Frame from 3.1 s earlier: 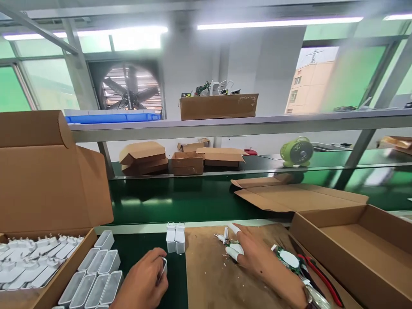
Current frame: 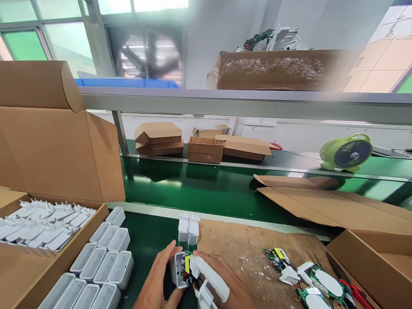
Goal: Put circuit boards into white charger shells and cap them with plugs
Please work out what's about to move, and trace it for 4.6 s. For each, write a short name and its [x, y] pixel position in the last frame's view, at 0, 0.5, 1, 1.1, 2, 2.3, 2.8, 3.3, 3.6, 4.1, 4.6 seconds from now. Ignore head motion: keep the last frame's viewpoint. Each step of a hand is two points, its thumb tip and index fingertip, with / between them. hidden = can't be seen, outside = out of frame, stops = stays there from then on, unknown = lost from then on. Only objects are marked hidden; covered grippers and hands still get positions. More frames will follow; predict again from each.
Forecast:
white charger shell: [180, 270] [176, 270] [177, 272] [177, 272] [176, 274] [178, 277] [184, 281] stops
circuit board with white plug: [192, 270] [190, 270] [188, 271] [188, 271] [188, 271] [190, 276] [180, 274] [178, 273] stops
left hand: [178, 278]/[174, 244] [174, 276]/[175, 243] [178, 279]/[176, 245] [179, 279]/[176, 245] [178, 283]/[176, 247] [180, 290]/[180, 252] [173, 271]/[173, 244] [172, 265]/[177, 251] [173, 260]/[172, 255] [173, 274]/[171, 248] [179, 266]/[175, 242]

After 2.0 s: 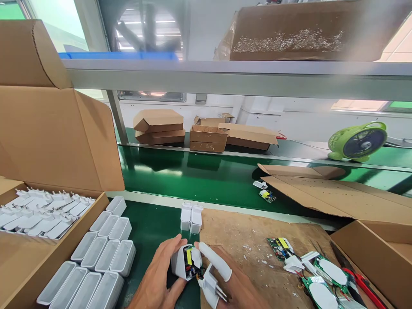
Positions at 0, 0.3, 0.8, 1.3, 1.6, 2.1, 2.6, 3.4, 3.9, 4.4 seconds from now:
white charger shell: [180, 263] [182, 266] [188, 270] [188, 270] [185, 269] [183, 271] [183, 270] [192, 267] [195, 257] [189, 263]
circuit board with white plug: [192, 262] [195, 267] [184, 263] [183, 263] [182, 258] [179, 261] [180, 260] [193, 250] [193, 243] [188, 256]
left hand: [182, 271]/[180, 237] [184, 278]/[183, 241] [177, 261]/[177, 234] [175, 255]/[180, 240] [177, 250]/[176, 245] [177, 264]/[175, 237] [183, 255]/[178, 232] [193, 286]/[179, 244] [188, 281]/[193, 255] [189, 271]/[192, 263]
right hand: [212, 279]/[198, 243] [204, 284]/[195, 248] [197, 281]/[188, 257] [197, 288]/[176, 264] [203, 297]/[182, 256] [199, 297]/[179, 265] [199, 293]/[182, 278] [200, 259]/[187, 259] [194, 272]/[194, 251] [194, 283]/[189, 259]

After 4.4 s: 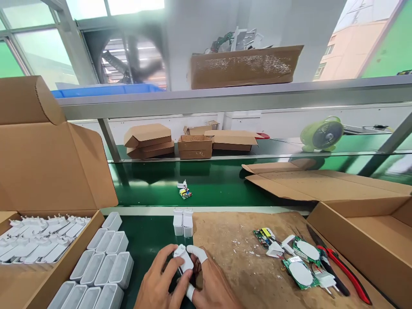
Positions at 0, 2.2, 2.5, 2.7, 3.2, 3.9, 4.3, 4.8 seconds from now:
white charger shell: [185, 264] [171, 218] stops
circuit board with white plug: [183, 257] [171, 209] stops
white charger shell: [112, 221] [112, 221] [112, 221] [117, 213] [118, 218] [136, 239] [142, 232] [123, 237]
white charger shell: [122, 269] [122, 269] [122, 269] [122, 269] [122, 269] [128, 267] [133, 269] [133, 269]
left hand: [183, 269]/[185, 261] [177, 280]/[191, 242] [123, 241]/[121, 243] [120, 218]/[120, 219] [116, 216]/[118, 209] [123, 250]/[131, 234] [139, 233]/[141, 227] [124, 230]/[124, 226]
right hand: [189, 281]/[183, 259] [214, 225]/[211, 224] unknown

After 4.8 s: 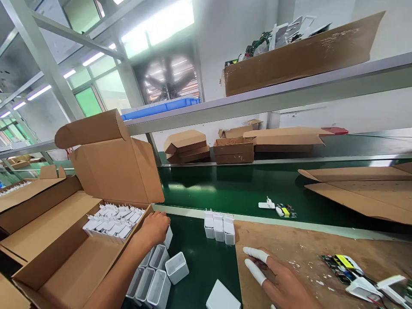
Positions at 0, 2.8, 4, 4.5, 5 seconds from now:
circuit board with white plug: [283, 210] [256, 231] [263, 256] [251, 252] [231, 232]
white charger shell: [223, 298] [223, 298] [227, 281] [219, 272] [219, 275]
white charger shell: [167, 236] [178, 244] stops
white charger shell: [177, 268] [204, 263] [189, 245] stops
left hand: [168, 230]/[168, 226] [203, 261]/[205, 266] [227, 297]/[227, 257] [220, 297]/[215, 247] [225, 304]/[216, 249]
right hand: [250, 261]/[242, 252] [270, 239]/[265, 226] [276, 268]/[267, 249] [285, 282]/[262, 251] [263, 272]/[245, 241]

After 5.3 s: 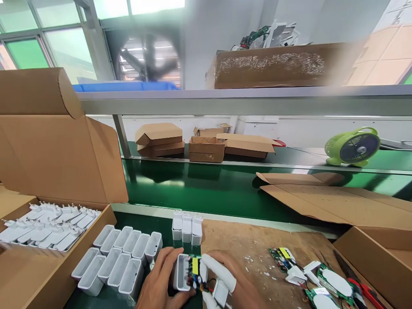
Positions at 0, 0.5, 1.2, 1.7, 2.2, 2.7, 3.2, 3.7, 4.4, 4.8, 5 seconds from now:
circuit board with white plug: [196, 270] [194, 273] [190, 276] [190, 277] [189, 277] [189, 277] [189, 276] [189, 278] [187, 289] [182, 269] [182, 266]
white charger shell: [182, 272] [180, 278] [180, 278] [180, 278] [179, 278] [179, 278] [178, 278] [179, 279] [189, 280] stops
left hand: [182, 285]/[183, 252] [173, 281]/[184, 251] [173, 281]/[184, 252] [173, 281]/[184, 252] [174, 279]/[183, 252] [173, 280]/[184, 252] [174, 281]/[181, 252] [175, 282]/[183, 253] [185, 293]/[191, 257] [184, 276]/[184, 251] [184, 275]/[184, 251]

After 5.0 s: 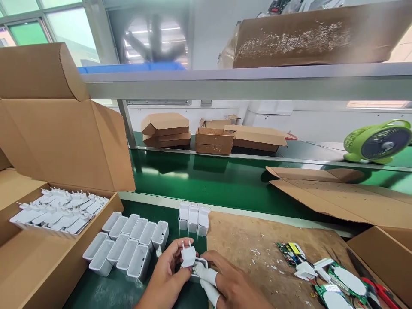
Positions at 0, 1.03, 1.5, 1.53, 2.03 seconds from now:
circuit board with white plug: [189, 257] [192, 268] [192, 268] [192, 268] [183, 235]
white charger shell: [198, 269] [198, 274] [198, 275] [198, 274] [186, 247]
left hand: [192, 267]/[192, 244] [188, 278]/[203, 277] [188, 281]/[203, 271] [188, 281]/[203, 271] [189, 256]/[185, 254]
right hand: [221, 296]/[194, 282] [224, 304]/[202, 265] [225, 303]/[199, 277] [225, 303]/[200, 278] [216, 251]/[210, 249]

